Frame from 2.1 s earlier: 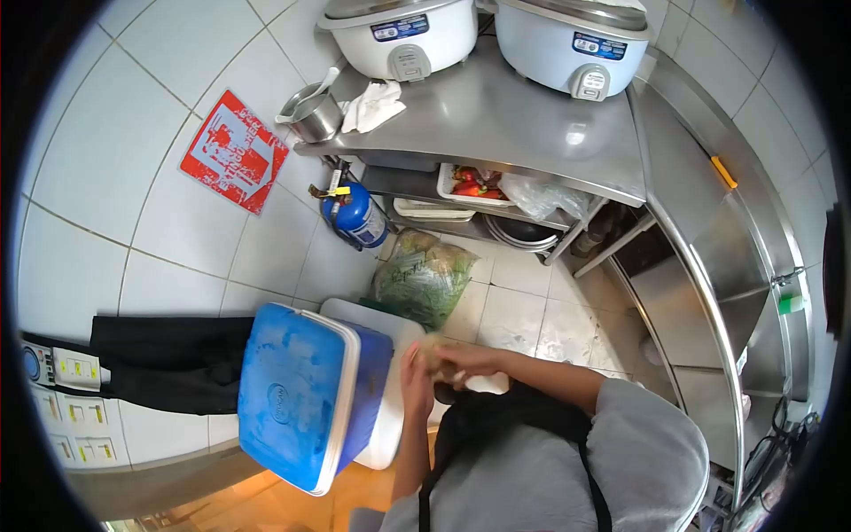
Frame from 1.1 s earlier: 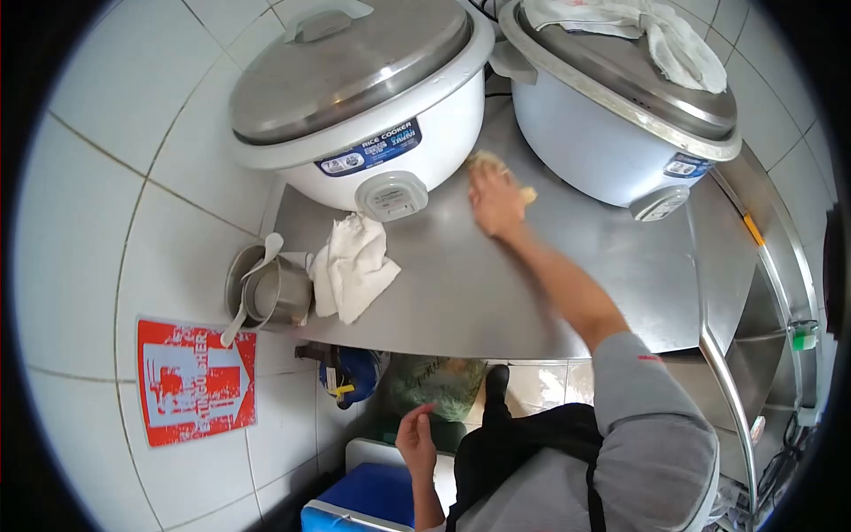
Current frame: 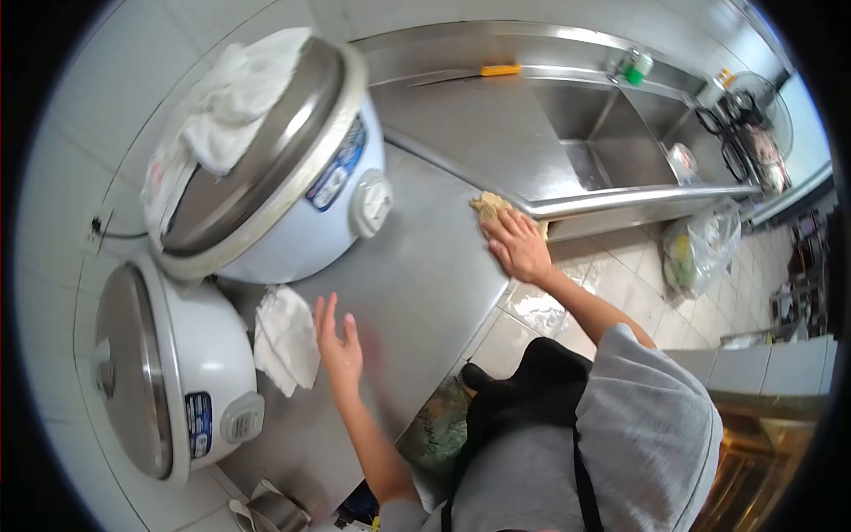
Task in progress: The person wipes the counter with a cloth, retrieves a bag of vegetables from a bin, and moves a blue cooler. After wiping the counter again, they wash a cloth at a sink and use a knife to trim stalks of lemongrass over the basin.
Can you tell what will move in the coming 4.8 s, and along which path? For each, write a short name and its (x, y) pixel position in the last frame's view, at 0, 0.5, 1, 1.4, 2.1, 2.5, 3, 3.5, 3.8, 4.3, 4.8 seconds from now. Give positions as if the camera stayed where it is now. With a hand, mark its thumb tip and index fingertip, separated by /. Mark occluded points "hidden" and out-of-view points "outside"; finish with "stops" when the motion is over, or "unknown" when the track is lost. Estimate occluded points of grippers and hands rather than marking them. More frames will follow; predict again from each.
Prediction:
tan wiping cloth: (495, 210) (590, 191) (531, 180) stops
white cloth: (286, 339) (312, 318) (613, 110) (618, 94) (621, 94) (622, 99) (622, 109) (615, 98) (630, 104) (632, 93) (629, 105)
chrome faucet lever: (624, 64) (624, 64) (624, 64) (634, 81) (624, 73) (624, 73) (624, 73) (624, 73) (624, 73) (615, 66) (616, 69)
left hand: (349, 316)/(335, 293) (312, 342)/(298, 340) (579, 93)/(568, 98) (612, 89)/(606, 93) (613, 88)/(616, 92) (605, 97)/(611, 104) (613, 108)/(609, 109) (598, 104)/(604, 109) (617, 95)/(612, 100) (616, 96)/(617, 89) (617, 108)/(605, 108)
right hand: (497, 234)/(492, 213) (587, 162)/(583, 166) (604, 106)/(586, 109) (636, 82)/(635, 78) (614, 92)/(610, 95) (610, 93)/(606, 98) (620, 101)/(611, 111) (609, 93)/(611, 101) (627, 80)/(625, 86) (626, 54)/(619, 63) (619, 104)/(615, 109)

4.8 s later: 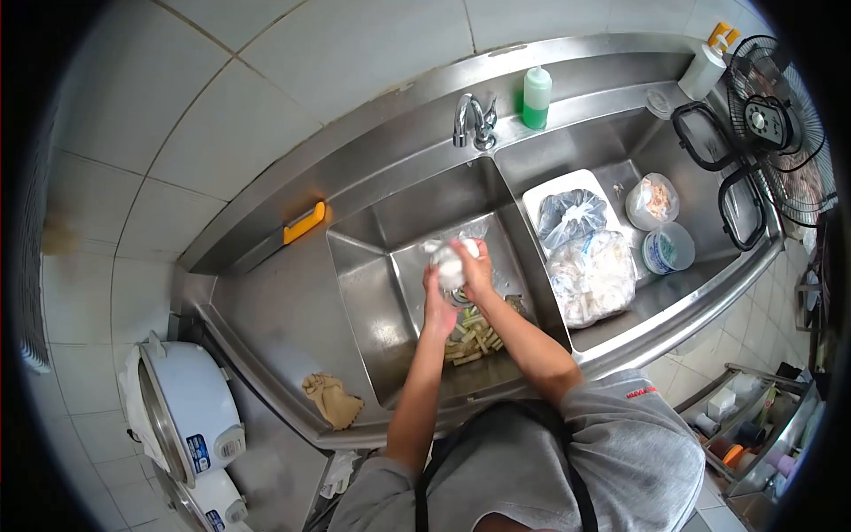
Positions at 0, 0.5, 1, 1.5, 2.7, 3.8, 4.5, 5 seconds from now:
white cloth: (452, 263) (454, 295) (447, 311) hidden (401, 409) (318, 423) (261, 502) (260, 508)
left hand: (440, 264)/(433, 253) (452, 280)/(451, 276) (476, 318)/(475, 318) (493, 313)/(495, 307) (406, 428)/(402, 426) (305, 439)/(302, 442) (250, 524)/(245, 522) (278, 509)/(284, 504)
right hand: (458, 235)/(458, 239) (449, 250)/(436, 256) (442, 332)/(432, 335) (435, 320)/(429, 314) (375, 390)/(369, 388) (306, 397)/(308, 397) (252, 450)/(250, 450) (247, 512)/(247, 503)

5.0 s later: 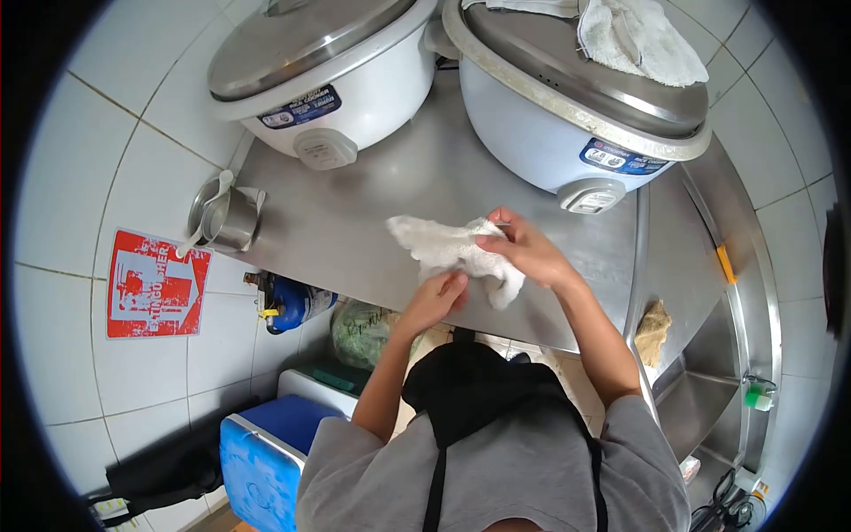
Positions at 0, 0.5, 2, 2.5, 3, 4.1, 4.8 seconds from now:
white cloth: (459, 251) (534, 293) (574, 273) (489, 216) (447, 192) stops
orange-handled knife: (718, 246) (718, 246) (718, 246) (718, 246) (718, 246) (718, 246) (718, 270)
left hand: (466, 285)/(467, 288) (408, 244)/(400, 226) (415, 230)/(408, 236) (313, 202)/(299, 199) (424, 180)/(408, 157) (705, 357)/(706, 345) (634, 366)/(630, 366)
right hand: (477, 240)/(486, 231) (546, 275)/(538, 259) (694, 261)/(694, 264) (624, 257)/(631, 239) (463, 208)/(466, 182) (739, 375)/(744, 370) (723, 284)/(732, 275)

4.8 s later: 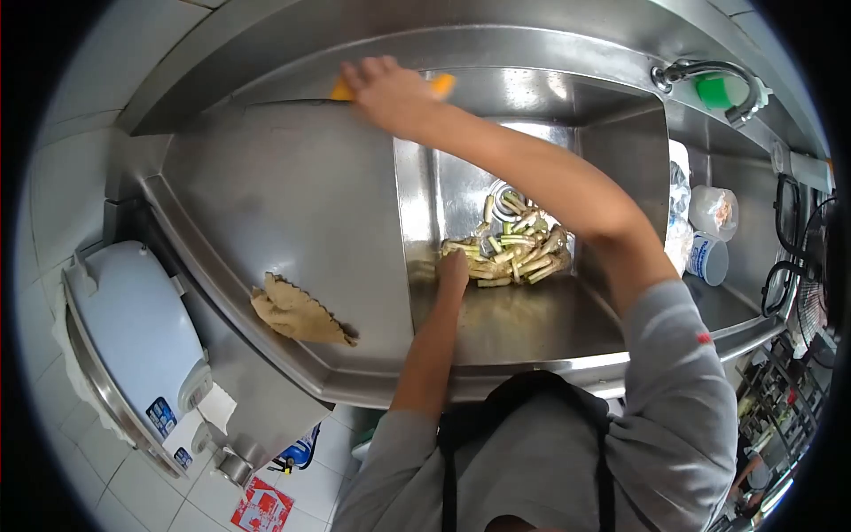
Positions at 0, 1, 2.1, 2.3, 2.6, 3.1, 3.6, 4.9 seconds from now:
orange-handled knife: (335, 96) (592, 248) (557, 318) (557, 318) (560, 314) (555, 313) (552, 313) (581, 309)
small bunch of lemongrass stalks: hidden (498, 245) (508, 316) (506, 314) (504, 315) (507, 315) (507, 314) (464, 139)
left hand: (462, 262)/(460, 263) (512, 253)/(505, 235) (509, 311)/(504, 305) (505, 306)/(495, 302) (507, 311)/(497, 304) (508, 312)/(497, 306) (506, 313)/(497, 306) (498, 204)/(503, 201)
right hand: (358, 100)/(351, 62) (608, 290)/(617, 273) (567, 317)/(567, 319) (568, 318)/(568, 321) (578, 312)/(575, 321) (570, 312)/(562, 314) (564, 306)/(560, 318) (601, 307)/(592, 313)

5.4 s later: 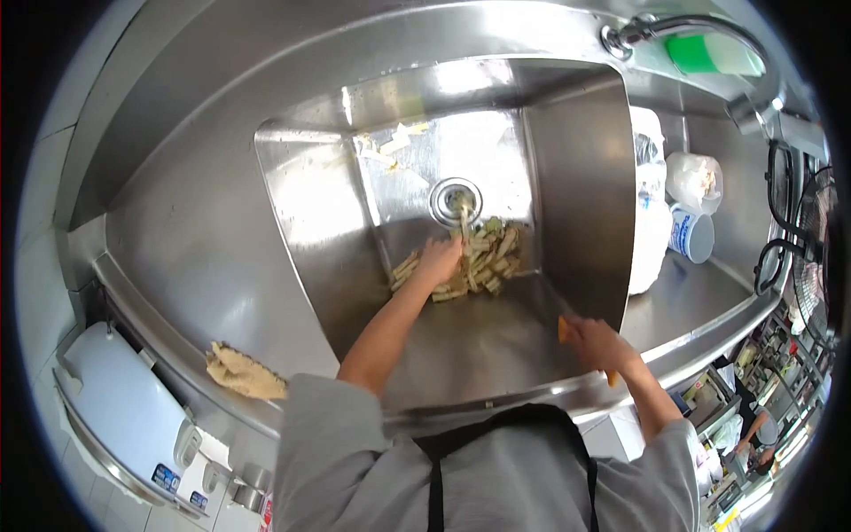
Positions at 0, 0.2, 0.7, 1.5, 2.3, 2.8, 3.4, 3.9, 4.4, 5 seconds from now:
orange-handled knife: (558, 323) (528, 318) (509, 352) (508, 352) (518, 353) (536, 339) (537, 331) (540, 332) (524, 326) (513, 336)
small bunch of lemongrass stalks: (455, 239) (466, 334) (470, 340) (468, 340) (464, 331) (382, 169) (384, 163) stops
lemongrass stalk piece: (464, 217) (464, 217) (464, 217) (464, 217) (464, 217) (464, 217) (464, 217) (451, 204) (472, 319) (473, 325)
left hand: (454, 255)/(456, 238) (462, 342)/(462, 328) (465, 347)/(462, 342) (468, 347)/(458, 339) (465, 334)/(458, 331) (382, 173)/(382, 167) (446, 225)/(433, 218) (458, 206)/(446, 206) (466, 325)/(462, 313) (470, 330)/(467, 320)
right hand: (570, 327)/(566, 320) (547, 325)/(547, 322) (526, 350)/(530, 356) (528, 346)/(527, 355) (528, 350)/(533, 357) (557, 336)/(554, 343) (559, 330)/(553, 333) (557, 333)/(553, 334) (546, 323)/(540, 314) (524, 335)/(529, 343)

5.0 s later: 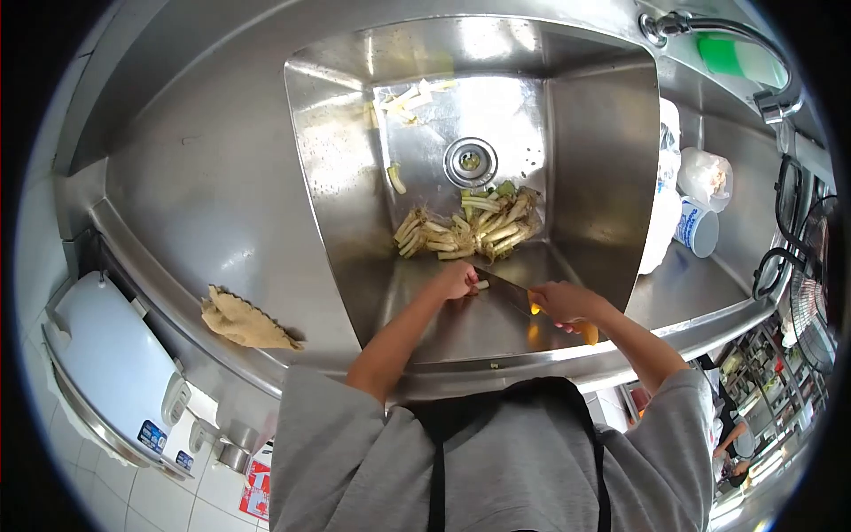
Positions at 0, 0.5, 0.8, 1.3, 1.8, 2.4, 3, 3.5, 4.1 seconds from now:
orange-handled knife: (524, 297) (546, 294) (542, 285) (525, 292) (515, 299) (515, 297) (496, 291) (550, 326) (576, 302)
lemongrass stalk piece: (480, 285) (432, 181) (403, 125) stops
lemongrass stalk clump with roots: (408, 230) (415, 231) (416, 254) (478, 290) (473, 293) (474, 294) (471, 295) (470, 277) (402, 98)
left hand: (476, 290)/(473, 280) (423, 243)/(410, 216) (427, 251)/(405, 232) (481, 300)/(464, 278) (468, 297)/(461, 285) (470, 297)/(459, 289) (470, 298)/(459, 289) (465, 292)/(462, 260) (483, 203)/(484, 197)
right hand: (535, 296)/(538, 306) (565, 298)/(565, 307) (563, 285)/(564, 298) (538, 292)/(545, 304) (524, 300)/(530, 305) (536, 293)/(533, 303) (504, 293)/(505, 305) (572, 328)/(574, 335) (596, 310)/(596, 319)

